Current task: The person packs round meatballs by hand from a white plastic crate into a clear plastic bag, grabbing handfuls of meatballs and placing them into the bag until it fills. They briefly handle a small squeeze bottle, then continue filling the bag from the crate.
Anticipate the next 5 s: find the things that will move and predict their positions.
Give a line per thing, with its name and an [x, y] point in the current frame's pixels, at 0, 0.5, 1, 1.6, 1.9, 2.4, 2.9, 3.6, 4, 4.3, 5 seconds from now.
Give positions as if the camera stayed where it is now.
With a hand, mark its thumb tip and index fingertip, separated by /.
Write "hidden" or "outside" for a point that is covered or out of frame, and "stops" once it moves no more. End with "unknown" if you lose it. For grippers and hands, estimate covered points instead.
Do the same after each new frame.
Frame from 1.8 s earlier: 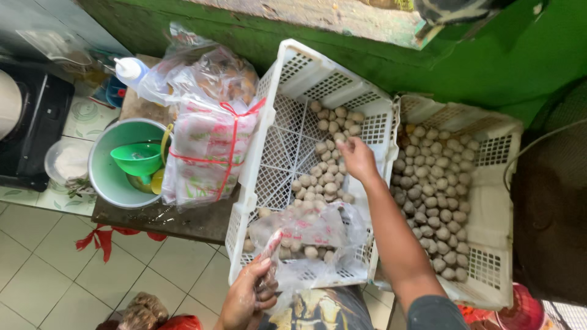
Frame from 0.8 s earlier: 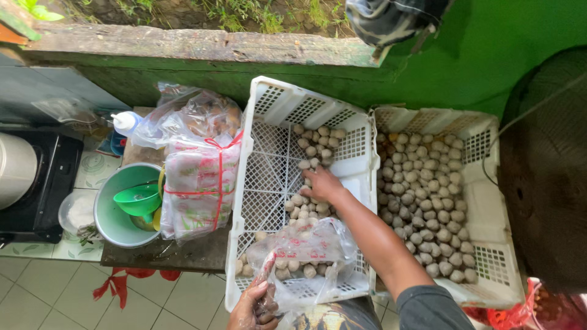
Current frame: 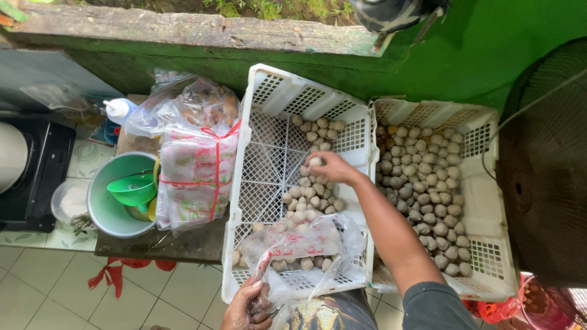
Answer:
clear plastic bag with red print: [301, 254] [302, 254] [292, 248] [303, 248] [287, 248] [298, 254] [298, 251] [292, 250] [297, 250] stops
handful of meatballs: [316, 165] [327, 151] [289, 255] hidden hidden hidden hidden hidden hidden hidden hidden
handful of meatballs: hidden hidden hidden hidden hidden [310, 128] [326, 145] [303, 252] hidden hidden hidden
left hand: [257, 286]/[262, 271] [257, 289]/[263, 268] [265, 266]/[268, 265] [267, 277]/[275, 268] [264, 268]/[272, 260] [259, 290]/[264, 272] [260, 284]/[265, 258] [270, 259]/[272, 270] [253, 276]/[263, 257] [256, 288]/[263, 273] [253, 286]/[255, 260]
right hand: [309, 168]/[305, 159] [329, 132]/[319, 132] [297, 267]/[288, 245] [323, 180]/[324, 166] [314, 273]/[288, 243] [298, 130]/[318, 113] [321, 131]/[326, 126] [305, 239]/[295, 221] [324, 170]/[315, 182] [300, 131]/[319, 114] [322, 110]/[316, 110]

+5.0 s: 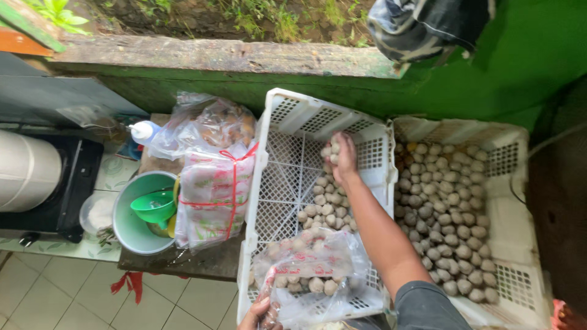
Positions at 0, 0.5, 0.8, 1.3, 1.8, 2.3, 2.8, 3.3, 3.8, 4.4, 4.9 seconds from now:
handful of meatballs: [332, 152] [304, 294] hidden hidden hidden hidden hidden hidden hidden hidden hidden
handful of meatballs: hidden hidden hidden [322, 185] [314, 183] [340, 172] hidden hidden hidden hidden hidden
handful of meatballs: hidden hidden hidden hidden hidden hidden hidden hidden hidden [323, 203] [343, 179]
left hand: [267, 305]/[269, 278] [273, 288]/[281, 286] [267, 301]/[276, 280] [273, 305]/[279, 280] [269, 305]/[273, 280] [272, 302]/[275, 275] [268, 296]/[273, 303] [267, 309]/[283, 294] [262, 304]/[280, 282] [263, 313]/[279, 290] [265, 312]/[279, 288]
right hand: [337, 128]/[331, 128] [307, 303]/[294, 284] [334, 211]/[330, 214] [313, 197]/[327, 172] [307, 192]/[307, 168] [362, 156]/[333, 156] [321, 291]/[310, 264] [338, 197]/[344, 185] [318, 213]/[317, 191] [326, 220]/[312, 192] [335, 180]/[333, 173]

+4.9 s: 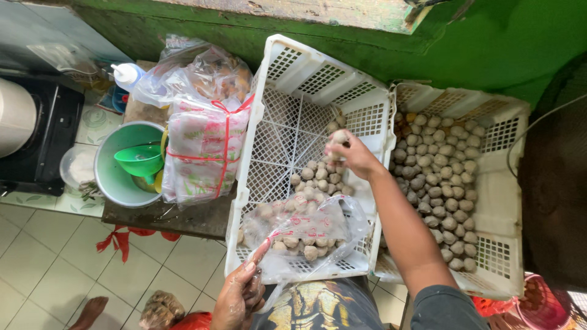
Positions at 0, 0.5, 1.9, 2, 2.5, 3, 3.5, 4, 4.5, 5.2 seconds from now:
handful of meatballs: [338, 145] [297, 236] hidden hidden hidden hidden hidden hidden hidden hidden
handful of meatballs: hidden [332, 129] [335, 125] hidden hidden hidden [349, 156] [358, 187] [23, 199] outside
left hand: [251, 267]/[266, 246] [268, 245]/[282, 220] [250, 285]/[269, 264] [249, 292]/[269, 269] [252, 295]/[272, 269] [256, 299]/[273, 268] [256, 291]/[275, 263] [265, 273]/[285, 241] [230, 216]/[244, 192] outside
right hand: [330, 145]/[329, 138] [310, 226]/[288, 220] [330, 136]/[329, 109] [330, 141]/[326, 114] [346, 181]/[323, 161] [338, 169]/[328, 167] [342, 172]/[340, 165] [381, 157]/[351, 143] outside outside

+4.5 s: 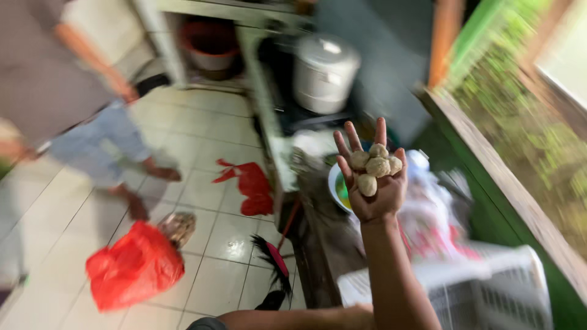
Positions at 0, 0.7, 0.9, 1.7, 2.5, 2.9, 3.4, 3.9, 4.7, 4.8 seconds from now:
handful of meatballs: [374, 167] [148, 108] [159, 102] outside hidden hidden hidden hidden hidden hidden
handful of meatballs: hidden hidden hidden outside [400, 329] outside outside outside hidden hidden
left hand: [390, 291]/[406, 292] [181, 98]/[186, 99] [264, 149]/[268, 153] outside [323, 292]/[334, 299] [330, 296]/[339, 303] [350, 307]/[362, 315] [371, 322]/[385, 328] [310, 291]/[319, 298] [303, 291]/[312, 298]
right hand: [401, 148]/[382, 119] [172, 91]/[144, 74] [181, 86]/[153, 65] outside [402, 325]/[428, 329] outside outside outside outside outside

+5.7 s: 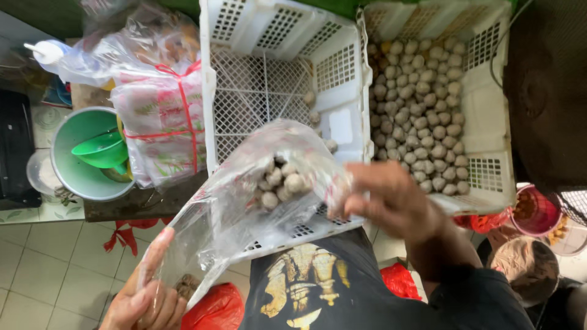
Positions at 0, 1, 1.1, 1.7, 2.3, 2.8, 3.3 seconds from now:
clear plastic bag with red print: [257, 192] [268, 195] [272, 195] [255, 195] [271, 199] [279, 199] [304, 201]
handful of meatballs: hidden [335, 149] [338, 153] [277, 205] hidden hidden hidden
left hand: [149, 289]/[173, 232] [199, 279]/[211, 234] [213, 276]/[225, 232] [249, 251]/[260, 205] [201, 267]/[220, 219] [228, 252]/[241, 205] [253, 215]/[285, 167]
right hand: [354, 205]/[345, 211] [336, 133]/[316, 135] [347, 132]/[322, 134] [293, 175]/[269, 184] [331, 131]/[319, 120] [318, 131]/[315, 119] [348, 207]/[339, 191]

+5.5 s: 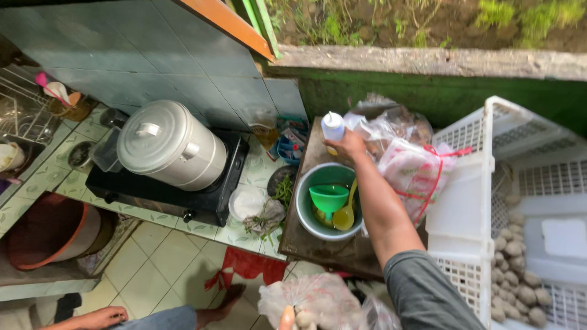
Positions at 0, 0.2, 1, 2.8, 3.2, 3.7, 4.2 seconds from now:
clear plastic bag with red print: hidden hidden [335, 317] [292, 311] outside outside outside
white squeeze bottle: [333, 132] [330, 129] [386, 287] [338, 141] [338, 141] hidden hidden
right hand: [315, 139]/[335, 119] [315, 142]/[332, 110] [360, 287]/[350, 256] [319, 220]/[322, 209] outside outside outside

